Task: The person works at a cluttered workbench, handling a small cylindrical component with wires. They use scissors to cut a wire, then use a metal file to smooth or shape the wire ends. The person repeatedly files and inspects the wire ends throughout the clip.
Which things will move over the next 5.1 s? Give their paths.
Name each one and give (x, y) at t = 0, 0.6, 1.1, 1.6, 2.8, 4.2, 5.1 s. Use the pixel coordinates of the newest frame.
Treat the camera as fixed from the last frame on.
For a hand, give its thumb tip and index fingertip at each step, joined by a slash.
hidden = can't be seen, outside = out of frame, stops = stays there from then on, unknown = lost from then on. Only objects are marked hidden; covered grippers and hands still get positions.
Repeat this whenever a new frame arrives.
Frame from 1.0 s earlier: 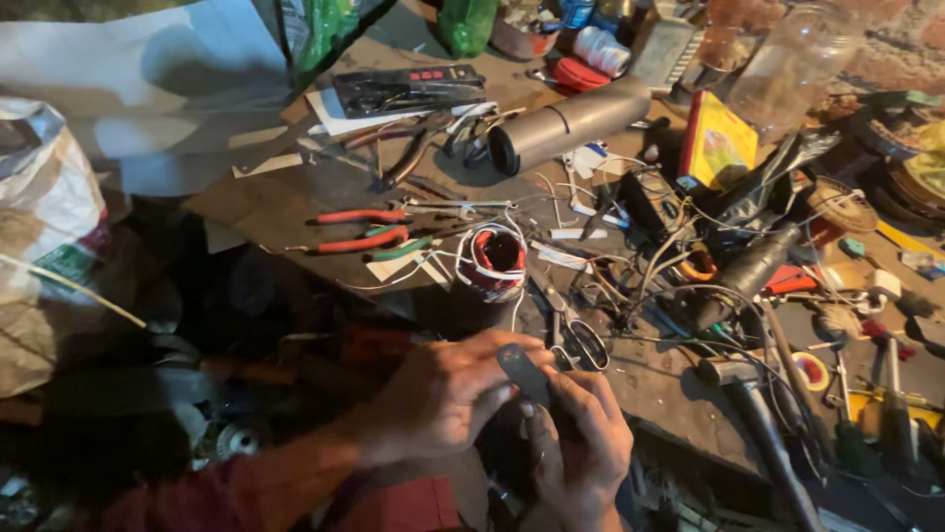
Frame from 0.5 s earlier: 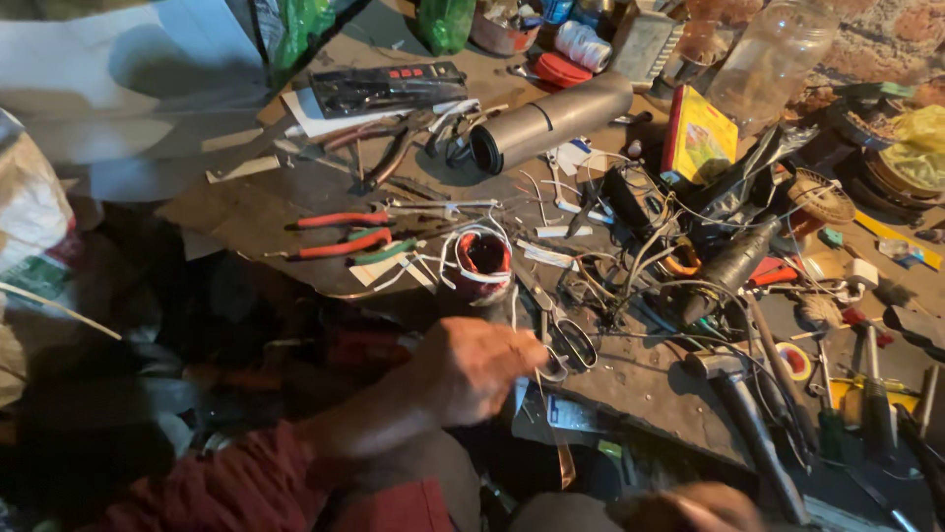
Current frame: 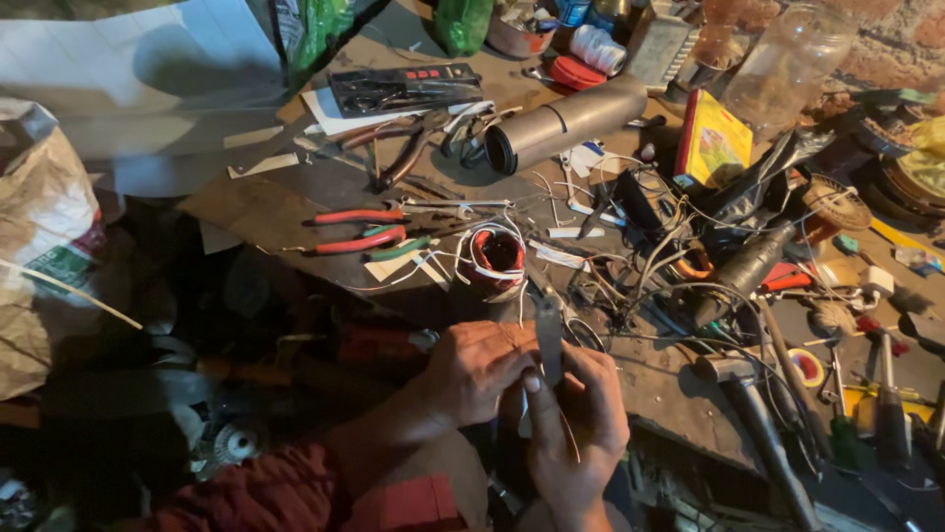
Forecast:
flat metal file blade: (549, 355) (574, 412) (597, 465) (546, 352) (572, 368) hidden hidden
white lead wire of the cylindrical coil: (532, 361) (544, 363) (540, 356) (538, 354) (531, 336) (547, 322) (548, 323)
left hand: (533, 370)/(536, 347) (527, 361)/(552, 345) (513, 369)/(546, 338) (534, 369)/(540, 350) (523, 343)/(542, 341) (546, 321)/(554, 305) (537, 329)/(552, 307)
right hand: (534, 380)/(557, 345) (638, 427)/(670, 386) (589, 462)/(623, 417) (541, 377)/(566, 339) (551, 377)/(551, 342) (633, 399)/(657, 363) (617, 426)/(666, 373)

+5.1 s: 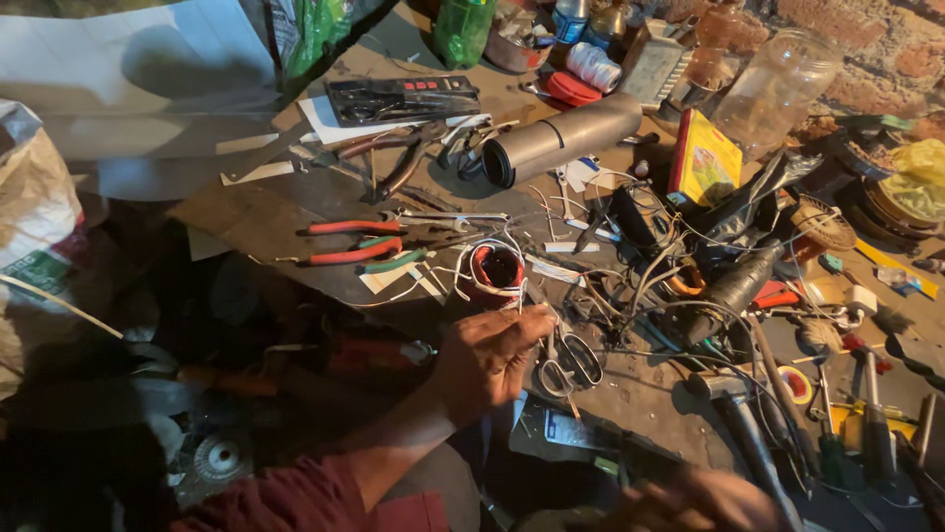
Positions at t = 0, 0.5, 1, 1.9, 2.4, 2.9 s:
flat metal file blade: hidden (541, 357) (585, 374) (689, 392) (734, 400) (586, 321)
white lead wire of the cylindrical coil: (543, 337) (541, 366) (547, 358) (524, 366) (524, 366) (510, 360)
left hand: (533, 343)/(549, 322) (526, 363)/(540, 329) (542, 356)/(550, 335) (564, 514)/(574, 483) (549, 483)/(545, 445) (505, 379)/(508, 370)
right hand: (616, 443)/(664, 391) (537, 372)/(551, 331) (558, 405)/(598, 351) (721, 446)/(730, 412) (630, 443)/(624, 428) (519, 381)/(515, 361)

